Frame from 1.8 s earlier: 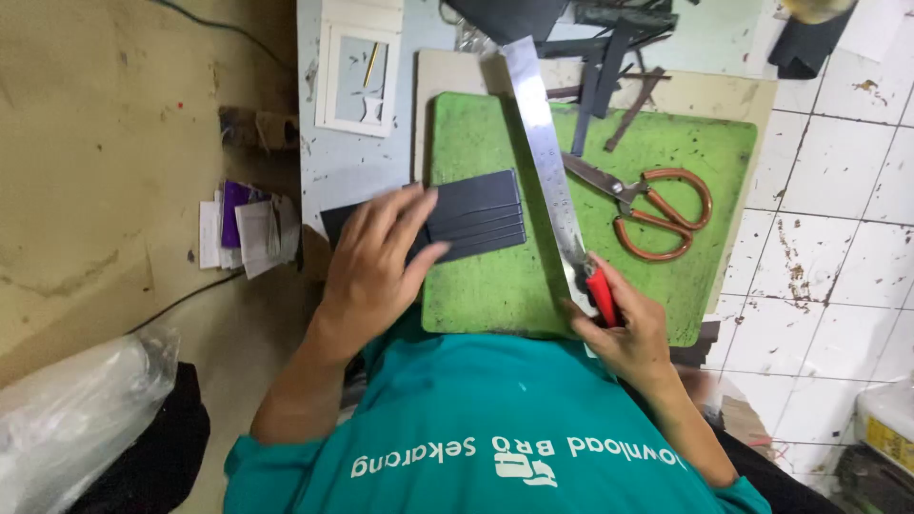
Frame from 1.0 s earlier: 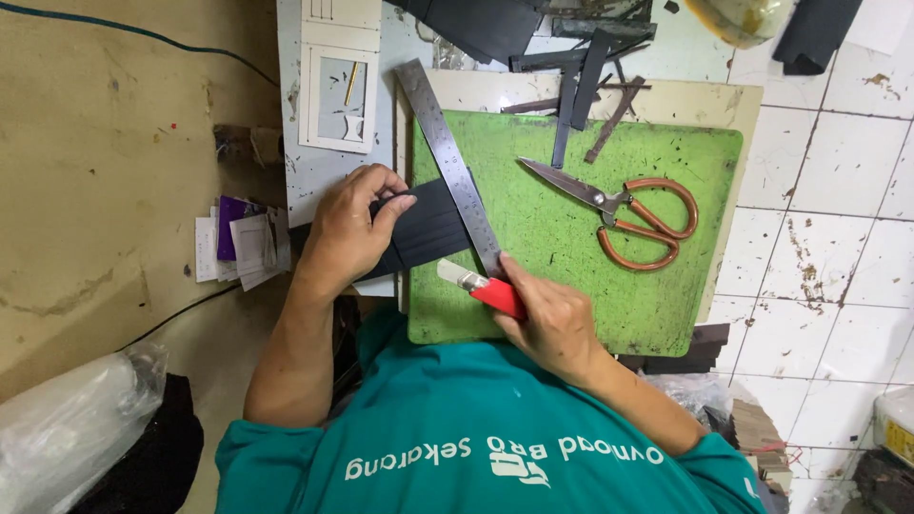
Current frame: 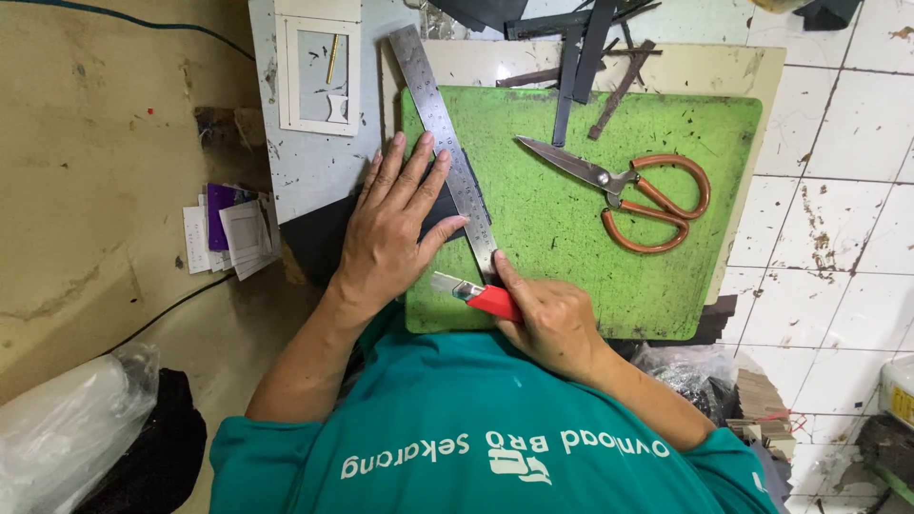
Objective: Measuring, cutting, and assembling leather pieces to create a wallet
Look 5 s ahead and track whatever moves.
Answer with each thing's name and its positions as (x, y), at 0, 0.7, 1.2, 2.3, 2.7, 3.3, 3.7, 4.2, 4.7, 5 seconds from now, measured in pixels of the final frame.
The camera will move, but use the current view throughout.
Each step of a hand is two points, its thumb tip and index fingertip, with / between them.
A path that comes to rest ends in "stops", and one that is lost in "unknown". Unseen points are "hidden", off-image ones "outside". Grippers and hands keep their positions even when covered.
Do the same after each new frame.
red utility knife: (490, 300) (490, 298) (490, 295) (492, 296) (491, 297) (491, 297) (490, 295) (490, 296) (491, 296) (530, 279)
left hand: (469, 219)/(452, 156) (470, 218)/(454, 155) (469, 218)/(453, 155) (472, 220)/(453, 157) (484, 232)/(452, 156) stops
right hand: (501, 313)/(493, 262) (504, 310)/(497, 257) (507, 306)/(499, 256) (509, 307)/(497, 256) (514, 304)/(500, 258) (512, 306)/(498, 258) (511, 306)/(498, 257) (513, 304)/(500, 257) (515, 308)/(500, 256) (533, 305)/(543, 262)

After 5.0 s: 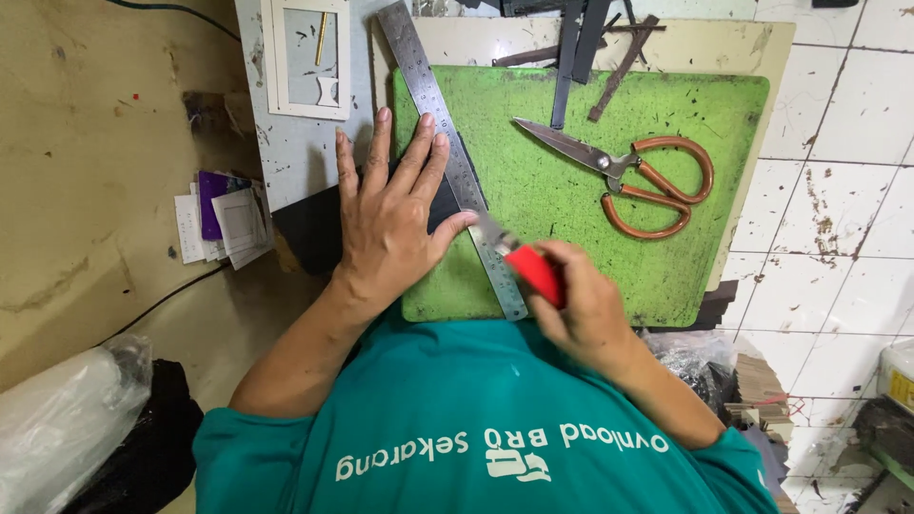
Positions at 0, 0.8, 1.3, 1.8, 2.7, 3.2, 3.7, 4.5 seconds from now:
steel ruler: (447, 150) (445, 161) (443, 162) (448, 155) (447, 165) (450, 165) (447, 169) (455, 181)
red utility knife: (528, 266) (476, 194) (461, 191) (506, 261) (462, 194) (511, 255) (463, 199) (507, 270)
right hand: (532, 292)/(542, 248) (523, 243)/(502, 178) (545, 244)/(488, 183) (548, 328)/(529, 273) (516, 249)/(494, 188) (556, 305)/(541, 250) (530, 246)/(497, 185) (543, 285)/(531, 229)

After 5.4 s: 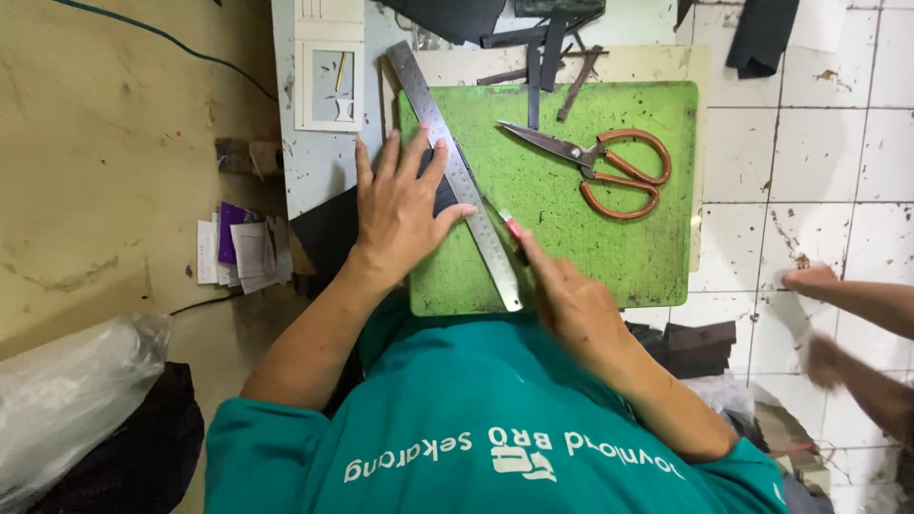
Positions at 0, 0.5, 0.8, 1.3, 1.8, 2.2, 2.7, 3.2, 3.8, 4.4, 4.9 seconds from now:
black leather wallet panel: (350, 224) (380, 250) (353, 280) (432, 259) (472, 237) (418, 217) (377, 212) (393, 197) (399, 209) stops
steel ruler: (456, 174) (452, 202) (447, 186) (493, 208) (445, 167) stops
red utility knife: (514, 230) (523, 260) (521, 258) (616, 247) (620, 255) stops
scissors with brown handles: (594, 160) (594, 160) (594, 160) (594, 160) (594, 160) (594, 160) (594, 159) (588, 176) (549, 229) stops
left hand: (475, 209)/(443, 149) (385, 209)/(387, 203) (353, 231)/(367, 226) (450, 223)/(464, 222) (551, 340)/(569, 334) (450, 251)/(441, 230) (417, 226)/(390, 198) (426, 209)/(400, 177) (446, 232)/(419, 198) stops
right hand: (547, 287)/(526, 231) (500, 267)/(537, 215) (500, 265)/(526, 217) (561, 235)/(586, 194) (555, 231)/(559, 240) (581, 242)/(586, 244) (605, 186)/(619, 132) (567, 245)/(582, 181) (547, 276)/(521, 240) (540, 271)/(525, 240) (538, 274)/(524, 241)

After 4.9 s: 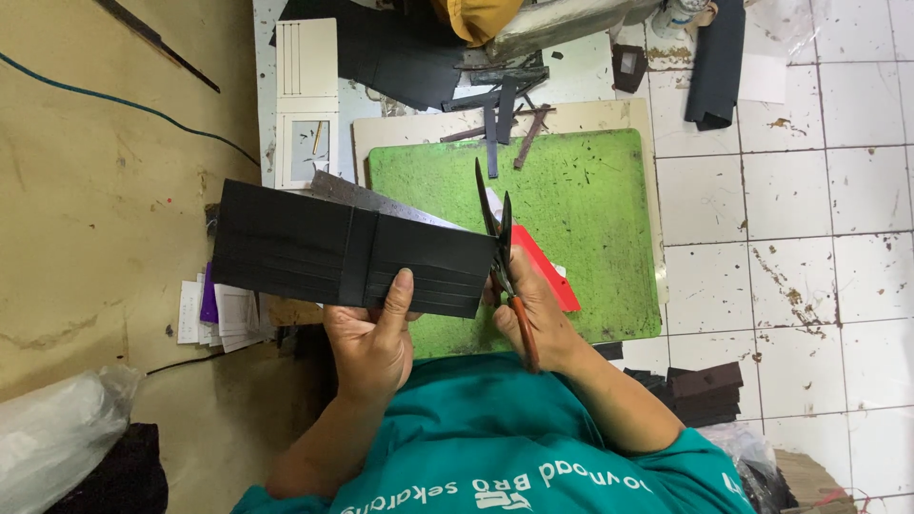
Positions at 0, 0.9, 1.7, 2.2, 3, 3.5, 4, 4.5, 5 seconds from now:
black leather wallet panel: (356, 254) (343, 227) (341, 221) (404, 235) (448, 303) stops
scissors with brown handles: (504, 264) (507, 268) (506, 270) (514, 258) (516, 251) (516, 251) (516, 251) (528, 252) (538, 254)
left hand: (405, 269)/(373, 235) (395, 258)/(377, 229) (391, 257)/(371, 231) (396, 243)/(383, 200) (430, 307)/(412, 239) (433, 307)/(415, 238) (428, 309)/(414, 238) (418, 313)/(405, 245) (425, 312)/(418, 242)
right hand: (495, 304)/(484, 275) (513, 320)/(480, 280) (514, 326)/(482, 282) (478, 295)/(487, 263) (512, 279)/(491, 250) (504, 284)/(486, 254) (507, 278)/(490, 261) (523, 287)/(504, 265) (541, 294)/(516, 267)

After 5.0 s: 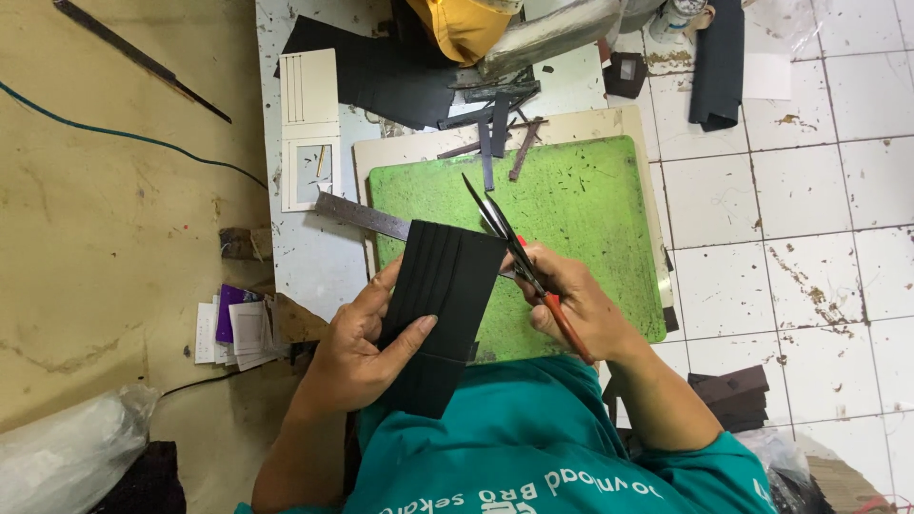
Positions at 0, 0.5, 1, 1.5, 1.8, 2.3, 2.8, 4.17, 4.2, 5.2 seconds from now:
black leather wallet panel: (437, 317) (434, 318) (436, 307) (432, 307) (392, 321) (366, 326) (385, 305) (396, 312) stops
scissors with brown handles: (526, 267) (562, 240) (555, 207) (556, 212) (529, 188) (554, 213) (522, 295) (503, 309) stops
left hand: (421, 328)/(412, 260) (416, 322)/(411, 249) (429, 308)/(427, 236) (414, 318)/(416, 256) (389, 331)/(399, 262) (376, 322)/(395, 267) (390, 312)/(410, 248) (401, 312)/(425, 253) stops
right hand: (530, 305)/(508, 280) (540, 276)/(547, 234) (572, 210)/(562, 195) (577, 192)/(562, 175) (523, 212)/(517, 180) (558, 242)/(568, 199) (516, 324)/(511, 288) (492, 338)/(481, 320) stops

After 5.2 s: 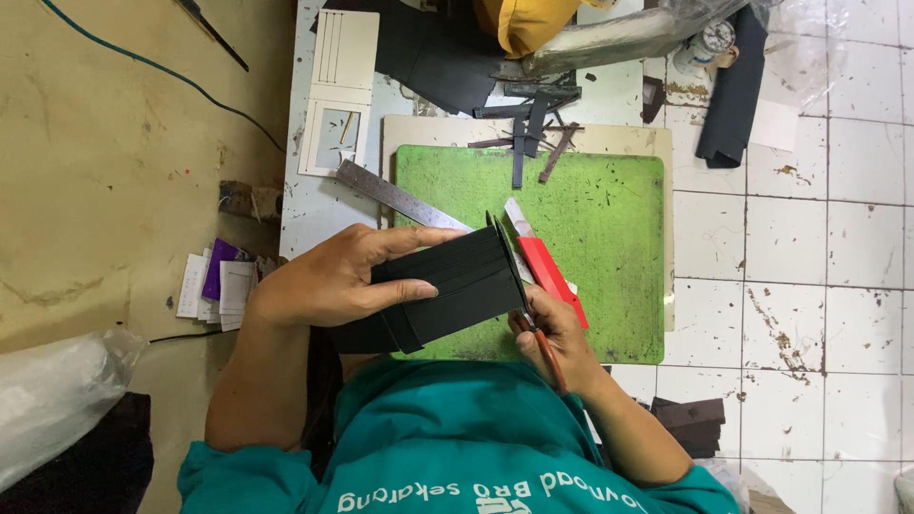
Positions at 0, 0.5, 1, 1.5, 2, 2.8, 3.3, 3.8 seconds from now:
black leather wallet panel: (426, 293) (422, 293) (456, 296) (547, 286) (829, 334) hidden hidden hidden
scissors with brown handles: (527, 306) (544, 306) (593, 220) (600, 213) stops
left hand: (429, 293)/(466, 237) (429, 292)/(463, 233) (437, 293)/(445, 242) (510, 281)/(517, 280) (510, 247)/(509, 246) (490, 253)/(492, 251) (493, 261)/(493, 257) (485, 263)/(481, 262)
right hand: (516, 328)/(503, 315) (525, 330)/(519, 307) (587, 242)/(600, 210) (561, 309)/(573, 287) (844, 356)/(869, 347) (536, 282)/(550, 225) (565, 251)/(576, 211) (492, 257)/(499, 224)

